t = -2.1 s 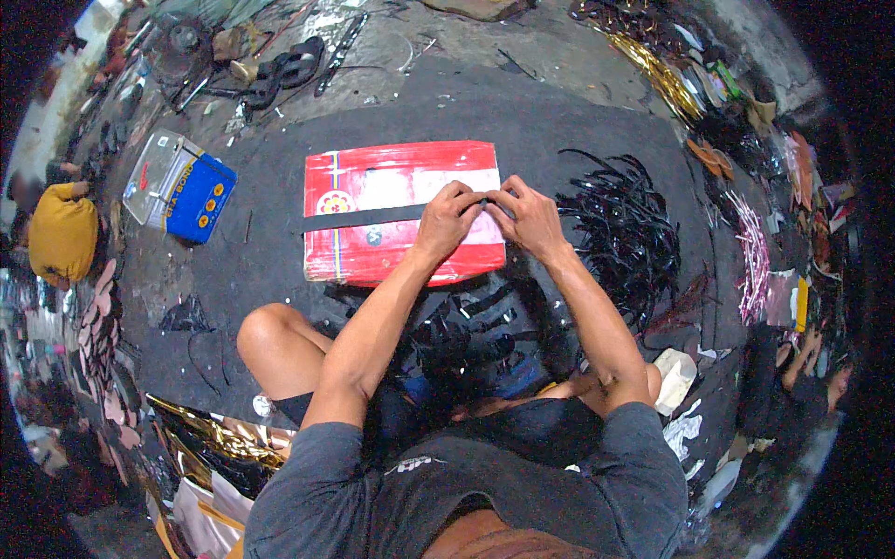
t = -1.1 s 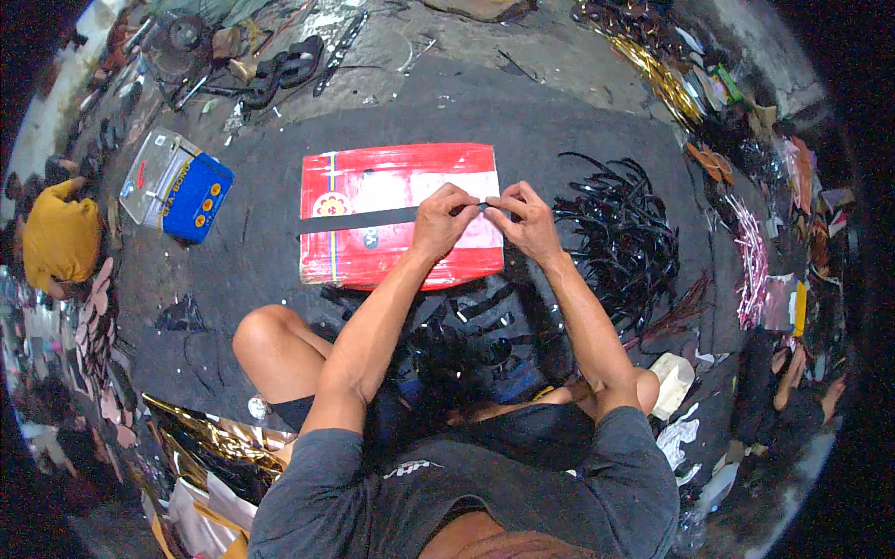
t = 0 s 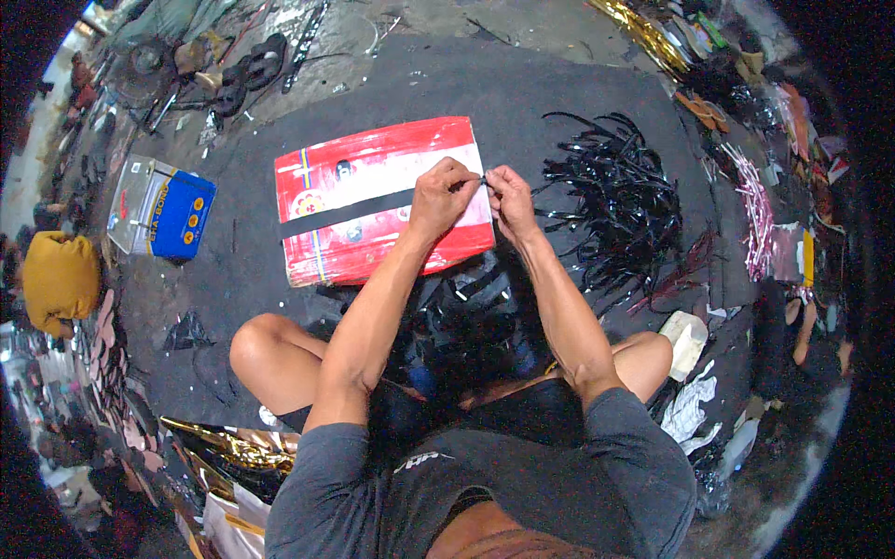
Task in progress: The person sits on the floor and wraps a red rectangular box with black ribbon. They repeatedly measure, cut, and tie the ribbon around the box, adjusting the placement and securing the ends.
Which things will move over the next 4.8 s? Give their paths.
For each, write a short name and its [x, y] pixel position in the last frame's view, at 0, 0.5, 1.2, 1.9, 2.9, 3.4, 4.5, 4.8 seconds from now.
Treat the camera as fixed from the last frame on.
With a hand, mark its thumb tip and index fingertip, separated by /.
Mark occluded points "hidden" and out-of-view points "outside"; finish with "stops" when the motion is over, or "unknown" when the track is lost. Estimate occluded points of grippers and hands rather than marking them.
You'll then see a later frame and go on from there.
black ribbon strip: [380, 204] [381, 205] [410, 193] [477, 182] [506, 201] [530, 232] [579, 298] [688, 231]
black ribbon strip: hidden hidden hidden hidden hidden hidden [459, 257] [448, 272]
left hand: [474, 182]/[472, 179] [470, 182]/[470, 179] [481, 188]/[481, 186] [473, 183]/[473, 179] [471, 190]/[479, 176] [494, 221]/[509, 197] [504, 316]/[503, 292] [458, 325]/[452, 317]
right hand: [487, 173]/[490, 185] [485, 145]/[493, 148] [535, 195]/[542, 194] [493, 151]/[494, 159] [524, 186]/[531, 191] [568, 209]/[572, 211] [606, 294]/[610, 284] [724, 245]/[712, 243]

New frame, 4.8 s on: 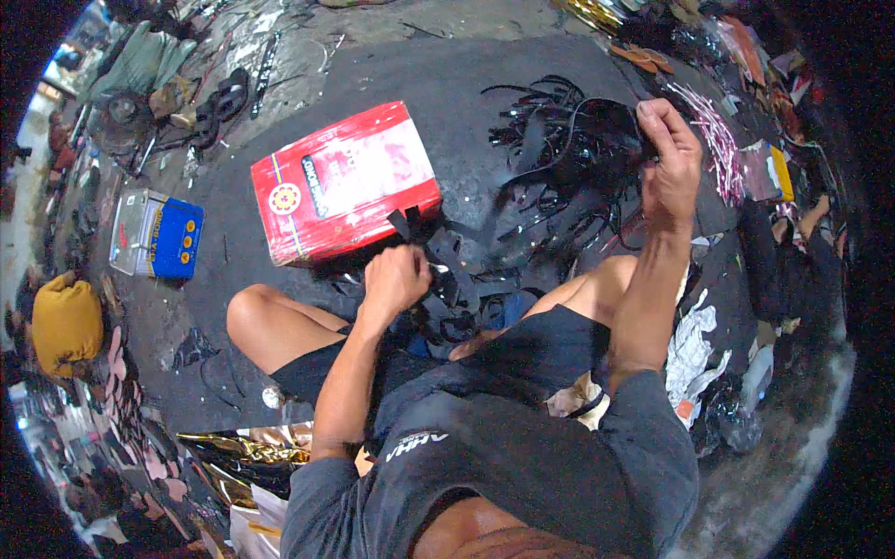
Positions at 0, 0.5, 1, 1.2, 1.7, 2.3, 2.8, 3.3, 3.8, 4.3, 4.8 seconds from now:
black ribbon strip: [406, 229] [476, 216] [446, 260] [465, 231] [508, 262] [331, 187] stops
left hand: [424, 274]/[418, 269] [475, 229]/[466, 203] [443, 221]/[444, 223] [421, 252]/[411, 247] [505, 292]/[470, 206] [250, 219]/[248, 236] [391, 157]/[389, 140] [409, 166]/[405, 159] [413, 170]/[408, 161] [410, 165]/[405, 161] [410, 160]/[408, 161]
right hand: [614, 118]/[606, 123] [486, 235]/[475, 203] [457, 249]/[465, 242] [533, 192]/[537, 191] [504, 234]/[509, 229] [418, 158]/[429, 161] [402, 160]/[405, 140] [419, 160]/[418, 150] [422, 166]/[421, 157] [422, 160]/[421, 151] [420, 150]/[428, 145]

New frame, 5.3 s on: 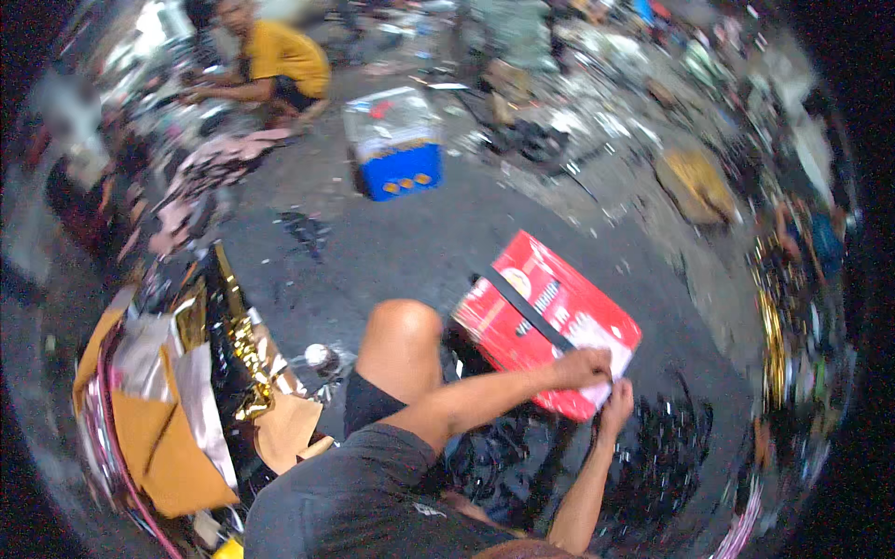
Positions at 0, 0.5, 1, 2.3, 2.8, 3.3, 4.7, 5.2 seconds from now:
black ribbon strip: [538, 321] [550, 325] [547, 324] [552, 334] [591, 374] [591, 391] [663, 443] [675, 512]
left hand: [606, 380]/[604, 378] [610, 378]/[605, 375] [607, 380]/[605, 377] [600, 376]/[601, 375] [594, 373]/[596, 371] [596, 373]/[597, 372] [511, 458]/[518, 439] [551, 447]/[544, 439]
right hand: [618, 380]/[613, 383] [641, 366]/[626, 376] [635, 360]/[630, 371] [634, 374]/[630, 375] [612, 366]/[606, 373] [603, 397]/[602, 403] [646, 445]/[641, 449] [677, 508]/[687, 509]

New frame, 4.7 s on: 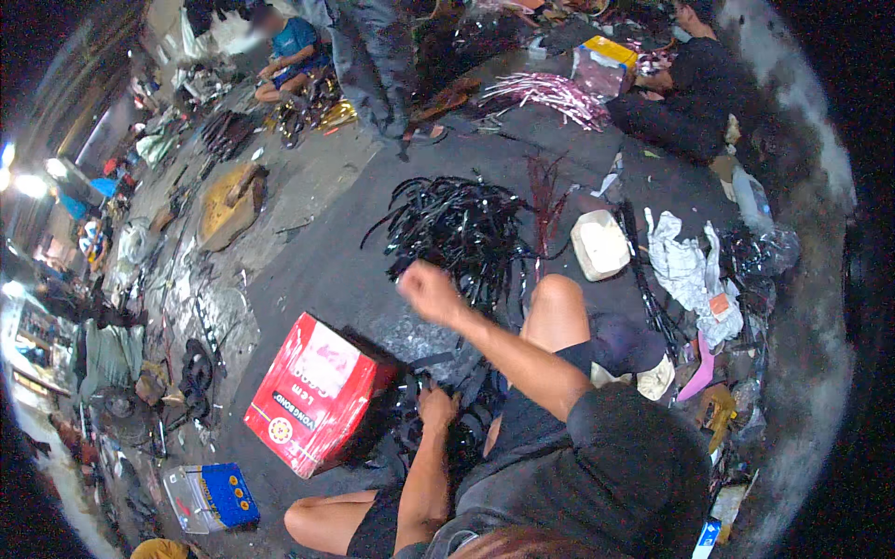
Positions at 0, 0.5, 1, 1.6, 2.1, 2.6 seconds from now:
black ribbon strip: [401, 268] [485, 216] hidden hidden hidden hidden
black ribbon strip: hidden [423, 376] [423, 377] [431, 382] [428, 387] [441, 359]
left hand: [454, 396]/[436, 391] [407, 388]/[406, 391] [406, 395]/[411, 395] [434, 404]/[427, 404] [436, 401]/[427, 404] [441, 394]/[445, 397]
right hand: [402, 289]/[410, 290] [478, 218]/[482, 202] [442, 222]/[446, 219] [420, 395]/[433, 390] [424, 385]/[428, 380] [441, 315]/[442, 315]

